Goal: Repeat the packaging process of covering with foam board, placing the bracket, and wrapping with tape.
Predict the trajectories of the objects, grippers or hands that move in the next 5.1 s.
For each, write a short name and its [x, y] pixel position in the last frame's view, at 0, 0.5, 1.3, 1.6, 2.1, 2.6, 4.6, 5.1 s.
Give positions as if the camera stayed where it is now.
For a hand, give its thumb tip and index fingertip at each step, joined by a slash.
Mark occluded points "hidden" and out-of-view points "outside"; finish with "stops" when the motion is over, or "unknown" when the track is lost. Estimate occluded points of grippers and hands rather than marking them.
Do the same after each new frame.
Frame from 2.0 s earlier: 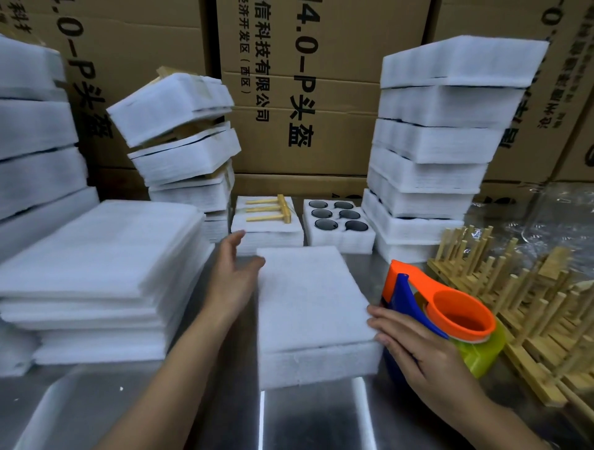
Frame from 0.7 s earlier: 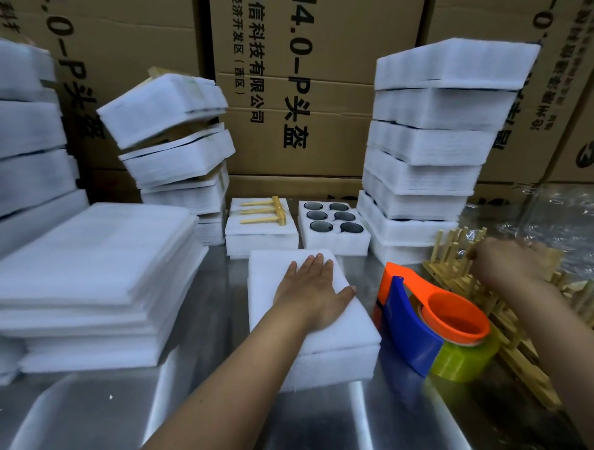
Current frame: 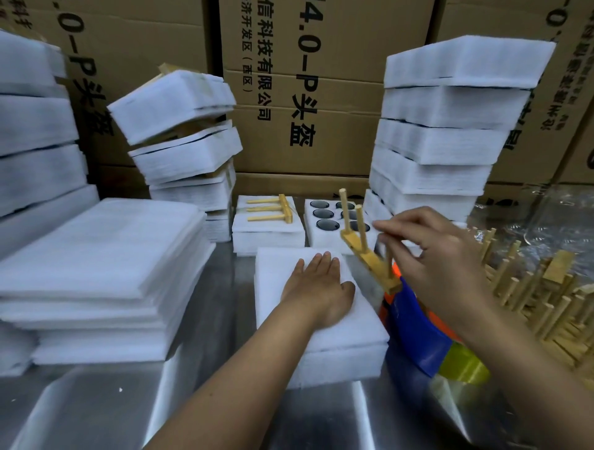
wooden three-peg bracket: [367, 251] [343, 269] [329, 283] [342, 283] [337, 281] stops
blue and orange tape dispenser: [429, 339] [429, 339] [429, 339] [429, 339] [434, 316] [404, 243] [347, 236] [388, 246]
left hand: [345, 278]/[334, 253] [347, 274]/[325, 239] [257, 236]/[257, 221] [337, 245]/[327, 236] [295, 229]/[300, 214] [310, 204]/[337, 222] [270, 222]/[272, 229] [235, 209]/[231, 224]
right hand: [385, 236]/[377, 220] [352, 262]/[347, 246] [337, 285]/[328, 257] [335, 278]/[327, 261] [417, 360]/[435, 309] [453, 267]/[444, 253] [379, 268]/[383, 200] unknown

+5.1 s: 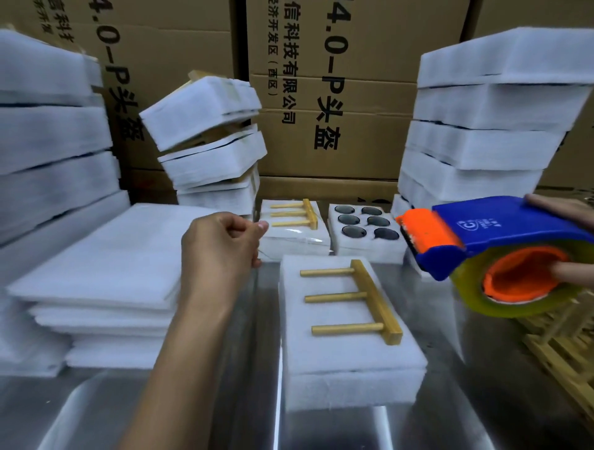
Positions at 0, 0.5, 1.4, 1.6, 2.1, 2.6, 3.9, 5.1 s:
blue and orange tape dispenser: [428, 262] [460, 269] [447, 307] [448, 308] [454, 294] [488, 289] [485, 312] [469, 327]
left hand: [263, 218]/[258, 233] [240, 271]/[248, 271] [265, 303]/[262, 295] [321, 256]/[311, 232] [370, 293]/[351, 259] stops

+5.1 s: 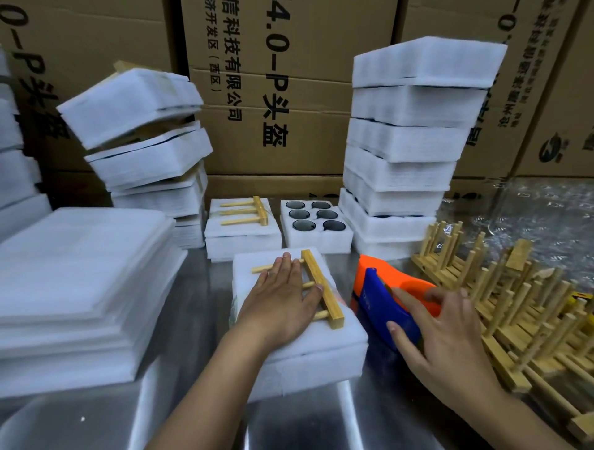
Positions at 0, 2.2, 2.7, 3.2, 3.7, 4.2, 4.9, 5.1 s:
white foam box with cover sheet: [304, 339] [302, 314] [302, 304] [302, 309] [296, 307] [279, 304] [262, 285] [272, 242]
wooden three-peg bracket: [318, 286] [312, 277] [321, 282] [327, 296] [321, 283] [295, 271] [277, 251] [293, 213]
right hand: [398, 322]/[402, 294] [330, 261]/[314, 254] [343, 252]/[321, 260] [360, 299]/[357, 303] [348, 289]/[347, 294] [305, 280]/[291, 286] [299, 297]/[296, 276] [316, 252]/[306, 246]

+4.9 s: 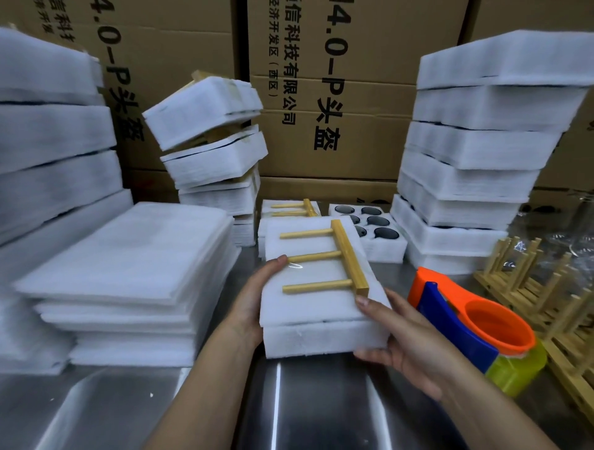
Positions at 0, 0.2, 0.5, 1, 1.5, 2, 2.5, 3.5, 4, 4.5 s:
white foam box with cover sheet: [320, 289] [330, 243] [311, 199] [284, 196] [301, 201] stops
wooden three-peg bracket: [336, 256] [358, 219] [332, 181] [296, 179] stops
blue and orange tape dispenser: [478, 327] [478, 327] [478, 327] [478, 327] [478, 327] [478, 327] [478, 327] [478, 327] [503, 370] [524, 368]
foam tray with six cups: [369, 229] [369, 229] [369, 229] [369, 229] [362, 225] [367, 234] [372, 254] [377, 272] [384, 273] [393, 294]
left hand: [291, 259]/[304, 259] [262, 247]/[287, 254] [287, 265]/[298, 268] [256, 254]/[283, 251] [259, 257]/[283, 255] [260, 257]/[284, 256] [265, 259]/[290, 259] [285, 262]/[295, 258] [370, 321]/[373, 274] [388, 314]/[371, 303]
right hand: [359, 306]/[351, 284] [379, 261]/[365, 254] [339, 197]/[344, 202] [308, 185]/[309, 195] [355, 258]/[360, 230] [363, 273]/[362, 239] [368, 295]/[362, 258] [382, 333]/[367, 281] [514, 438]/[506, 368] outside/[533, 373]

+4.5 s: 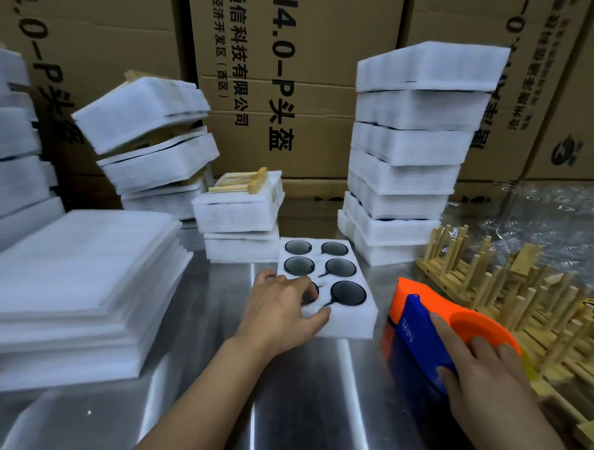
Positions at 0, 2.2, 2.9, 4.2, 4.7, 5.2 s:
blue and orange tape dispenser: [445, 339] [446, 319] stops
foam tray with six cups: [325, 283] [277, 323] [314, 359] stops
white foam sheet: [72, 260] [200, 222] [307, 294] [301, 302] [302, 301] [308, 308]
left hand: [331, 304]/[316, 295] [260, 287]/[255, 266] [256, 273]/[280, 283] [256, 280]/[273, 282] [265, 297]/[269, 275] [314, 253]/[300, 222]
right hand: [463, 416]/[454, 342] [228, 266]/[231, 224] [342, 345]/[331, 304] [341, 270]/[316, 283] [336, 281]/[324, 278] [338, 281]/[323, 275]

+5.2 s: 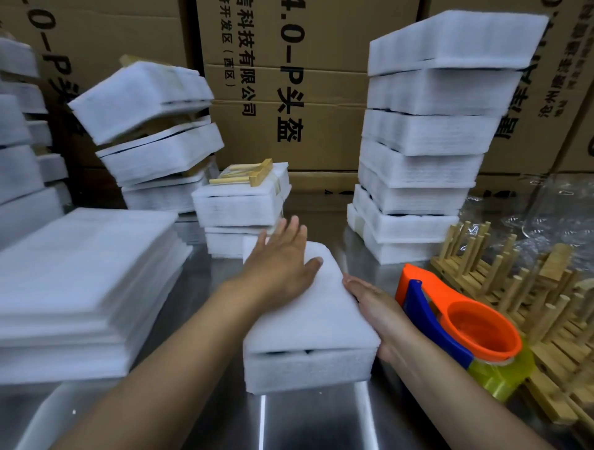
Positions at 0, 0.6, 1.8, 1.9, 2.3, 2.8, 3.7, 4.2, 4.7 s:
wooden three-peg bracket: [453, 258] [453, 258] [426, 260] [419, 254] [367, 235] [335, 262] [332, 273] [339, 275] [338, 276]
left hand: [317, 251]/[302, 216] [332, 276]/[310, 246] [332, 277]/[311, 246] [332, 276]/[310, 247] [329, 275]/[310, 247] [321, 273]/[311, 247] stops
right hand: [341, 281]/[326, 274] [359, 267]/[346, 259] [429, 238]/[422, 235] [420, 231]/[416, 232] [373, 189]/[362, 191] [336, 212]/[325, 211] [327, 218]/[317, 222] [353, 202]/[335, 219] [331, 264]/[327, 257]

